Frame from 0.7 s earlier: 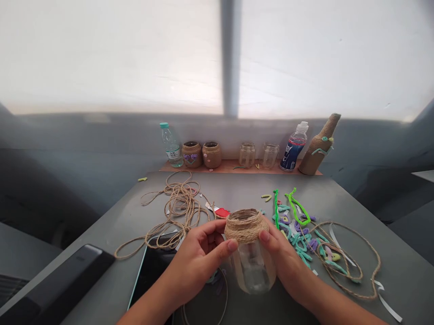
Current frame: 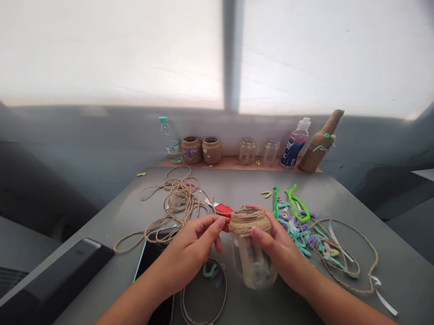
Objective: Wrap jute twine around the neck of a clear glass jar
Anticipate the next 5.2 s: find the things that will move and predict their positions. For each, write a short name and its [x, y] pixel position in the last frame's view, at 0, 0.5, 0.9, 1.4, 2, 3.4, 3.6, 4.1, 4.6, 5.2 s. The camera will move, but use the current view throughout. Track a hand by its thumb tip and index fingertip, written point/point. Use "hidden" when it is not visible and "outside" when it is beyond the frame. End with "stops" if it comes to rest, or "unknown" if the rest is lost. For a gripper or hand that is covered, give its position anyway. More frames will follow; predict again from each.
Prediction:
thin roll of white tape: [204, 292] [202, 299] [222, 262] [226, 262] [213, 249] [210, 213] [211, 213] [202, 202] [207, 208] [205, 206]
left hand: [228, 223]/[235, 228] [213, 269]/[216, 270] [221, 242]/[228, 249] [216, 238]/[220, 256] [196, 223]/[189, 246] [196, 221]/[217, 197] [198, 219]/[216, 194] [191, 199]/[201, 188] [199, 198]/[211, 191] [206, 222]/[212, 189]

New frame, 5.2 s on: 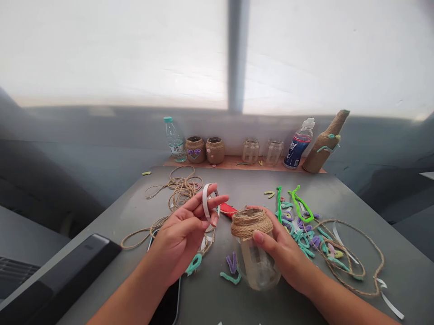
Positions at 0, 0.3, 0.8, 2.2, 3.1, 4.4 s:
clear glass jar with twine-wrapped neck: [256, 249] [256, 249] [255, 249] [253, 244] [263, 260] [263, 260]
thin roll of white tape: [211, 205] [213, 206] [216, 208] [218, 217] [208, 231] [212, 227]
red utility knife: [228, 210] [228, 210] [228, 210] [228, 210] [228, 210] [286, 187]
left hand: [211, 221]/[217, 188] [213, 219]/[218, 190] [222, 223]/[222, 189] [224, 220]/[223, 212] [223, 217]/[223, 209] [222, 218]/[220, 200]
right hand: [253, 230]/[248, 212] [253, 231]/[248, 211] [253, 230]/[249, 212] [252, 260]/[254, 207] [262, 201]/[250, 211] [295, 187]/[294, 186]

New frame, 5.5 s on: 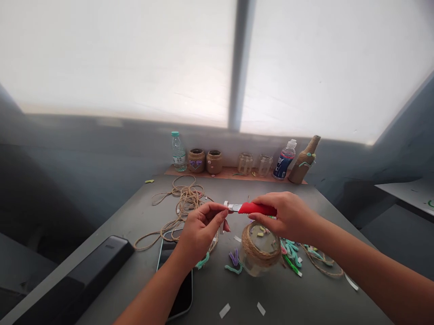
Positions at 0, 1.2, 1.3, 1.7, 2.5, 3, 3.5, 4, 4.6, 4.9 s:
clear glass jar with twine-wrapped neck: [260, 248] [260, 248] [260, 248] [260, 248] [260, 248] [260, 246] [249, 241] [247, 243] stops
thin roll of white tape: [220, 223] [222, 225] [222, 227] [236, 224] [238, 210] stops
red utility knife: [255, 209] [255, 202] [248, 200] [231, 202] [238, 202] stops
small strip of white tape: hidden [225, 196] [223, 196] [231, 196] [247, 196] [277, 199] [282, 219] [284, 219] [284, 223] [286, 231]
left hand: [228, 212]/[229, 212] [230, 213]/[228, 201] [229, 214]/[229, 201] [232, 225]/[242, 215] [236, 234]/[246, 207] [263, 272]/[254, 219] [236, 224]/[245, 216] [234, 222]/[247, 224] [239, 219]/[249, 223] [239, 219]/[251, 222]
right hand: [252, 216]/[253, 213] [252, 206]/[253, 198] [246, 206]/[247, 199] [240, 204]/[232, 202] [250, 189]/[250, 191] [279, 195]/[275, 205] [281, 206]/[265, 226] [281, 208]/[265, 237] [281, 211]/[266, 237] [282, 215]/[265, 240]

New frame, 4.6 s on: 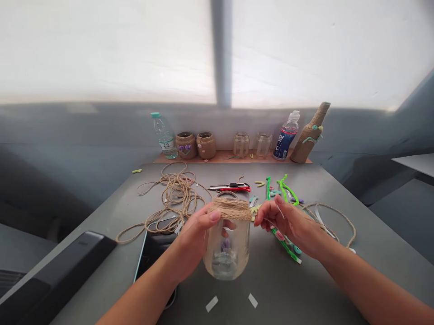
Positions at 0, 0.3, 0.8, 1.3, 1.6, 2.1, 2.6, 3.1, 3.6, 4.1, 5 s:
clear glass jar with twine-wrapped neck: [228, 238] [232, 237] [230, 236] [231, 235] [233, 235] [241, 232] [236, 246] [232, 248] [231, 242] [229, 241] [232, 235]
small strip of white tape: [280, 210] [282, 220] [282, 222] [282, 225] [283, 224] [290, 216] [286, 221] [287, 226] [288, 225] [286, 227] [285, 229]
left hand: [221, 209]/[235, 212] [223, 209]/[239, 210] [224, 207]/[236, 207] [222, 205]/[233, 197] [224, 206]/[230, 193] [226, 207]/[239, 202] [224, 214]/[234, 199] [222, 212]/[234, 199] [226, 209]/[241, 207] [225, 209]/[238, 210] [224, 211]/[233, 196]
right hand: [276, 196]/[259, 226] [277, 201]/[257, 230] [276, 203]/[255, 231] [276, 204]/[256, 230] [277, 204]/[256, 230] [285, 197]/[264, 224] [281, 201]/[259, 230] [280, 203]/[256, 232] [287, 202]/[262, 233] [281, 204]/[257, 233] [280, 207]/[259, 233]

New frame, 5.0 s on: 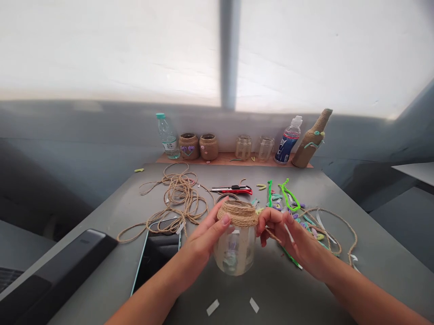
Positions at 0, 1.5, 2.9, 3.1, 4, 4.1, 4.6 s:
clear glass jar with twine-wrapped neck: [236, 237] [242, 246] [232, 244] [232, 244] [235, 249] [234, 251] [240, 254]
small strip of white tape: [289, 233] [296, 240] [294, 246] [295, 248] [300, 261] [301, 265] [301, 276]
left hand: [228, 213]/[236, 198] [250, 242]/[251, 218] [237, 221]/[250, 217] [240, 227]/[247, 212] [232, 221]/[248, 216] [235, 225]/[248, 215] [251, 270]/[242, 212]
right hand: [284, 211]/[263, 236] [294, 216]/[274, 239] [294, 222]/[264, 242] [293, 221]/[263, 241] [299, 235]/[266, 246] [299, 238]/[266, 249] [299, 249]/[268, 246]

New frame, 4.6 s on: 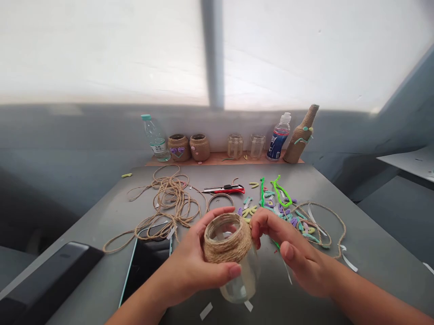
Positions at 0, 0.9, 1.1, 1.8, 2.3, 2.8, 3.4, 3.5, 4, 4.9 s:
clear glass jar with twine-wrapped neck: [230, 255] [231, 242] [233, 247] [228, 258] [239, 258] [240, 256] [240, 256] [240, 256] [241, 257] [240, 262]
small strip of white tape: [288, 274] [283, 238] [286, 264] [286, 295] [262, 235] [270, 233] [259, 235] [261, 234] [253, 234] [247, 246]
left hand: [240, 271]/[233, 212] [245, 273]/[232, 215] [246, 282]/[236, 218] [225, 281]/[241, 233] [230, 279]/[242, 229] [233, 278]/[244, 233] [234, 277]/[243, 232] [235, 276]/[242, 231] [233, 281]/[243, 233] [237, 286]/[242, 236]
right hand: [284, 247]/[258, 245] [281, 215]/[254, 233] [284, 238]/[258, 240] [284, 277]/[250, 252] [263, 234]/[267, 237] [272, 221]/[257, 233] [264, 228]/[263, 227] [269, 229]/[262, 225] [255, 240]/[258, 230] [250, 250]/[252, 248]

